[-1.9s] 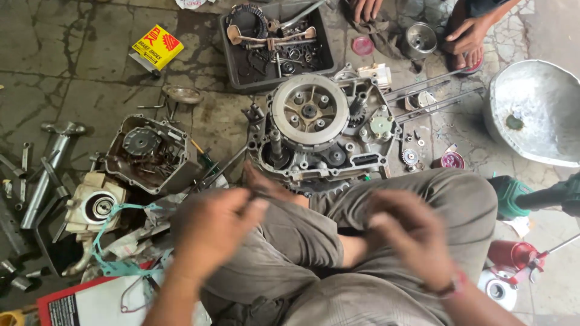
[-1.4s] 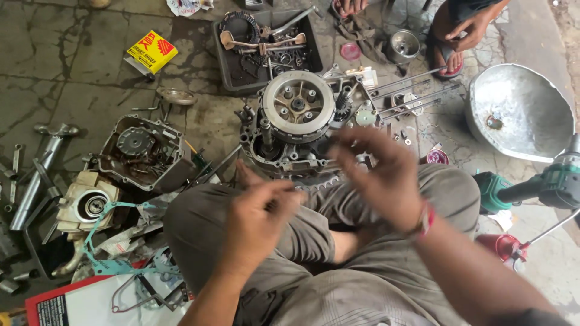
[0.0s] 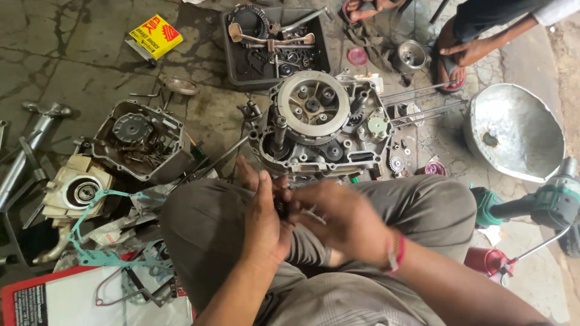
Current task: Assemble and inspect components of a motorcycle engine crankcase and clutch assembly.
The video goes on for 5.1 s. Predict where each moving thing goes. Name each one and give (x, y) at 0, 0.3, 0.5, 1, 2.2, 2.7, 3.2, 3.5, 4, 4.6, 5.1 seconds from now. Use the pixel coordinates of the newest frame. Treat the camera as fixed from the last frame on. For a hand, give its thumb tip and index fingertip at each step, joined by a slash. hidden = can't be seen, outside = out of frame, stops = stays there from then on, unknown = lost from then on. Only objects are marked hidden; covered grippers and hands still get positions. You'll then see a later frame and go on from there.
round toothed metal gear: (132, 128) (132, 128) (132, 128) (132, 128) (132, 128) (132, 128) (132, 128) (132, 128) (139, 123) (137, 135) (159, 156)
dark clutch coil spring: (285, 208) (328, 109) (327, 114) (338, 112) stops
bunch of dark clutch springs: (280, 205) (259, 198) (225, 177) (303, 97) (316, 96) stops
left hand: (263, 175)/(284, 183) (248, 184)/(253, 177) (210, 158)/(223, 154) (314, 99)/(308, 87) (309, 75)/(303, 61) (318, 87)/(363, 42) (307, 65)/(333, 7) (128, 84)/(121, 75) (140, 127)/(121, 110) (128, 137)/(123, 132) (145, 123)/(130, 124)
right hand: (297, 222)/(293, 197) (330, 122)/(331, 102) (327, 126)/(328, 110) (379, 125)/(386, 108) (389, 164)/(392, 149) (410, 175)/(414, 160) (426, 184)/(427, 173) (446, 180)/(445, 175) (438, 183)/(442, 179) stops

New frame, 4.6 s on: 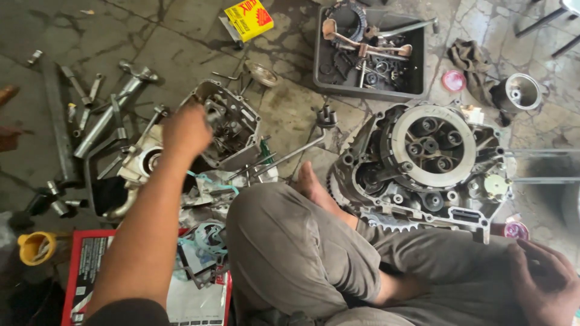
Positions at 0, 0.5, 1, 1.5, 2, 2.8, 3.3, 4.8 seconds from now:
square metal clutch lifter plate with bolts: hidden hidden hidden hidden hidden (285, 175) (420, 283) (466, 122)
round toothed metal gear: (214, 123) (231, 146) stops
left hand: (203, 121)/(199, 115) (219, 109)/(205, 106) (220, 113)/(216, 106) (214, 111)/(208, 107) (219, 123)/(212, 114) (289, 184)/(288, 177) (409, 303)/(407, 299) (448, 126)/(455, 104)
right hand: (515, 252)/(522, 246) (514, 253)/(523, 246) (522, 257)/(531, 252) (521, 254)/(530, 249) (520, 251)/(528, 248) (500, 273)/(503, 268) (433, 276)/(424, 255) (456, 155)/(492, 110)

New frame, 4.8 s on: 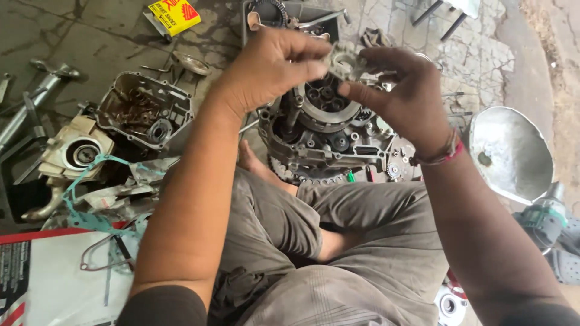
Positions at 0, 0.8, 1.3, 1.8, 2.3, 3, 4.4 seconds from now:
square metal clutch lifter plate with bolts: (343, 63) (333, 74) (331, 73) (330, 74) (329, 76) (331, 78) (331, 81)
left hand: (327, 65)/(332, 49) (313, 82)/(321, 62) (312, 86)/(319, 67) (312, 86)/(317, 68) (313, 86)/(315, 68) (317, 94)/(315, 73) (318, 84)/(327, 72)
right hand: (342, 93)/(364, 54) (331, 103)/(352, 62) (336, 107)/(354, 59) (350, 67)/(345, 55) (351, 73)/(347, 61) (350, 71)/(347, 63) (341, 71)/(366, 71)

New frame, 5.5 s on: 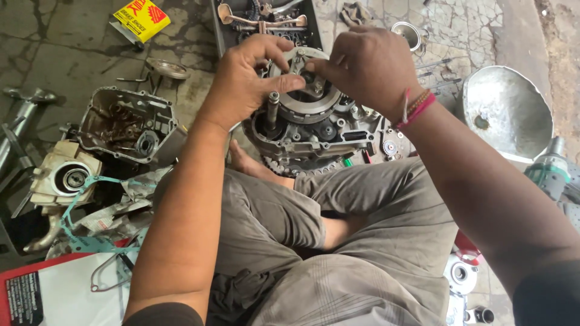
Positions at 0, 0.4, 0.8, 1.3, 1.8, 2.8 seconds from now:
left hand: (299, 86)/(285, 66) (299, 82)/(292, 64) (298, 88)/(298, 71) (301, 88)/(289, 73) (310, 61)/(294, 49) (314, 62)/(296, 51)
right hand: (315, 68)/(341, 67) (316, 72)/(338, 64) (319, 70)/(331, 57) (313, 72)/(337, 69) (322, 88)/(320, 82) (312, 98)/(330, 88)

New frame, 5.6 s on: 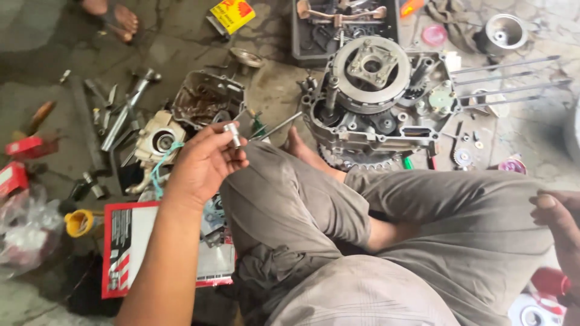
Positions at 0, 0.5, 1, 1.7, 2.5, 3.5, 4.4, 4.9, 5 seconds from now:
small chrome socket: (233, 136) (155, 172) hidden hidden hidden hidden hidden hidden hidden
left hand: (220, 134)/(228, 127) (143, 155)/(148, 156) (105, 157)/(81, 158) (278, 85)/(269, 54) (374, 43)/(372, 32) (344, 76)/(366, 27) (357, 77)/(359, 60) (360, 75)/(355, 57) (359, 73)/(358, 59)

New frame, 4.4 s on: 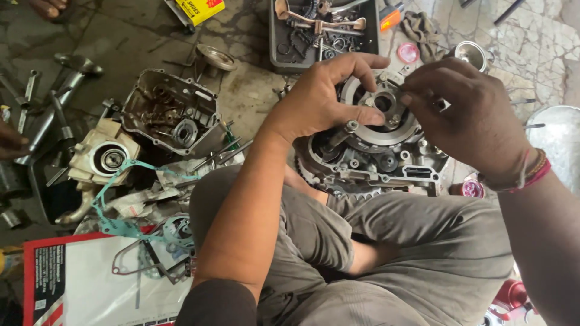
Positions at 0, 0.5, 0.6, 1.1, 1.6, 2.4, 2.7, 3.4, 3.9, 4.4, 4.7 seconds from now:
left hand: (375, 119)/(377, 99) (380, 117)/(372, 95) (378, 115)/(376, 98) (371, 120)/(382, 104) (375, 118)/(377, 101) (376, 111)/(376, 81) (367, 91)/(375, 57) (363, 95)/(378, 53) (389, 89)/(389, 68) (381, 79)/(391, 71) (352, 62)/(361, 47)
right hand: (402, 101)/(413, 86) (399, 96)/(417, 87) (403, 96)/(417, 82) (400, 101)/(414, 89) (405, 100)/(417, 86) (395, 86)/(400, 68) (380, 86)/(399, 69) (389, 122)/(411, 117) (417, 96)/(423, 88) (414, 100)/(431, 96) (523, 149)/(522, 148)

